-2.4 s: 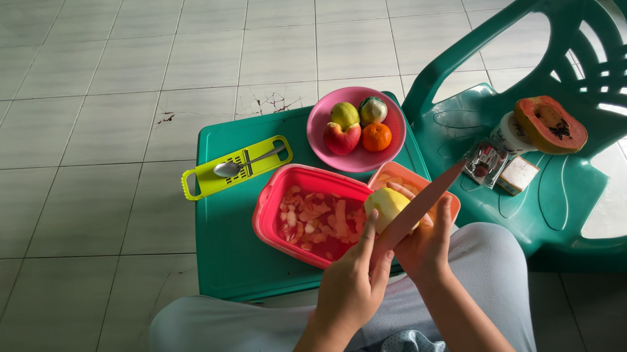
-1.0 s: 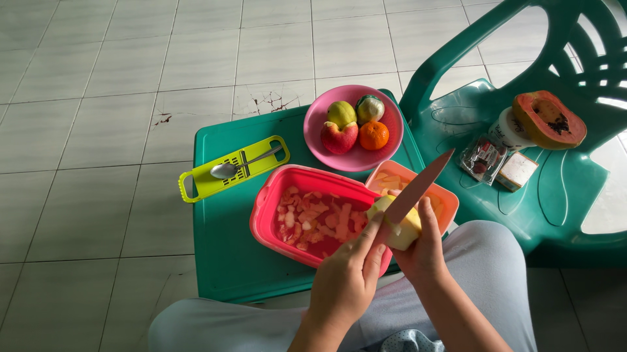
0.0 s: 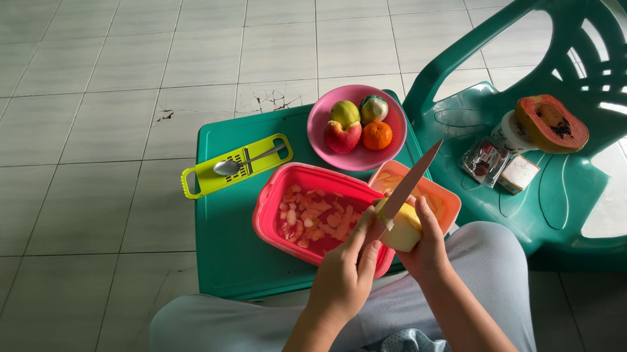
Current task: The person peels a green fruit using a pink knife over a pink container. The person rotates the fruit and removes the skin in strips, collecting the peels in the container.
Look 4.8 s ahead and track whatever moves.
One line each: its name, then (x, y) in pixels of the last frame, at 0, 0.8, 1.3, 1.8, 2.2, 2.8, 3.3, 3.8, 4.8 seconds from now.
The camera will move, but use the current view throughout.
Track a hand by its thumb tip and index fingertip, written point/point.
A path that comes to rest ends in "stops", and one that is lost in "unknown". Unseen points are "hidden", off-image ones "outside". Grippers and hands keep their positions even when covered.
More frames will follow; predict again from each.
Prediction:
pink knife: (390, 208) (343, 203) (340, 201) (377, 208) (401, 216) (398, 215) (400, 213) (402, 217) (404, 208)
partly peeled green fruit: (398, 224) (393, 207) (398, 206) (388, 210) (389, 207) (386, 212) (389, 214) (391, 216) (395, 215)
left hand: (376, 242)/(368, 207) (343, 246)/(341, 204) (341, 243)/(341, 202) (367, 236)/(346, 199) (393, 244)/(371, 200) (389, 244)/(376, 202) (389, 245)/(378, 205) (390, 246)/(372, 201) (392, 243)/(375, 200)
right hand: (423, 198)/(391, 194) (424, 203)/(397, 185) (429, 190)/(392, 186) (441, 191)/(388, 184) (443, 193)/(390, 182) (434, 191)/(388, 188) stops

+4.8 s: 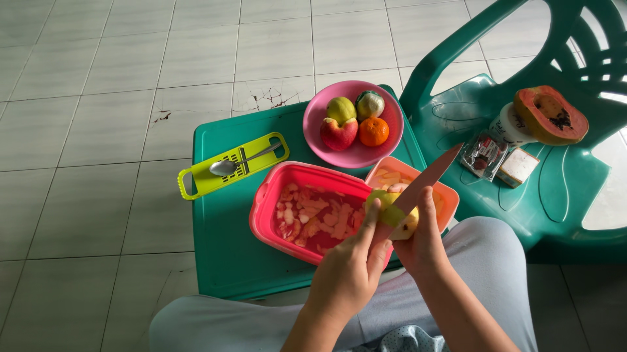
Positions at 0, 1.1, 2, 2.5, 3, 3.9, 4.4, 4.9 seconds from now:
pink knife: (401, 207) (394, 206) (397, 206) (392, 205) (389, 204) (385, 207) (373, 212) (345, 211)
partly peeled green fruit: (392, 214) (392, 218) (400, 221) (400, 220) (399, 222) (404, 225) (400, 226) (389, 213)
left hand: (389, 242)/(371, 199) (382, 237)/(376, 200) (381, 240)/(377, 199) (379, 238)/(375, 198) (375, 238)/(364, 200) (371, 238)/(376, 209) (359, 235)/(373, 215) (329, 218)/(346, 237)
right hand: (433, 189)/(395, 190) (423, 189)/(385, 190) (424, 190)/(388, 191) (420, 191)/(388, 191) (417, 193)/(385, 193) (416, 203)/(372, 192) (413, 203)/(367, 196) (417, 185)/(375, 186)

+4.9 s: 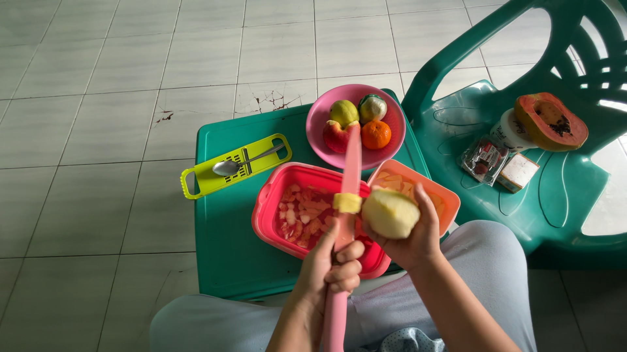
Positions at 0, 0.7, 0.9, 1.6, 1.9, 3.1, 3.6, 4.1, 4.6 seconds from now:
pink knife: (347, 211) (325, 205) (353, 212) (382, 211) (380, 210) (363, 203) (323, 204) (328, 207) (350, 212)
partly peeled green fruit: (391, 213) (379, 205) (376, 207) (378, 209) (381, 210) (387, 218) (385, 206) (386, 212) (382, 210)
left hand: (331, 218)/(348, 236) (328, 233)/(314, 202) (352, 231)/(330, 196) (374, 240)/(361, 203) (373, 238)/(362, 201) (359, 224)/(357, 198) (329, 242)/(324, 204) (335, 238)/(306, 205) (346, 241)/(323, 209)
right hand: (419, 186)/(377, 187) (401, 185)/(373, 191) (398, 189)/(372, 191) (421, 184)/(379, 183) (417, 186)/(386, 185) (415, 186)/(379, 191) (412, 205)/(385, 185) (412, 206)/(378, 185) (402, 196)/(379, 192)

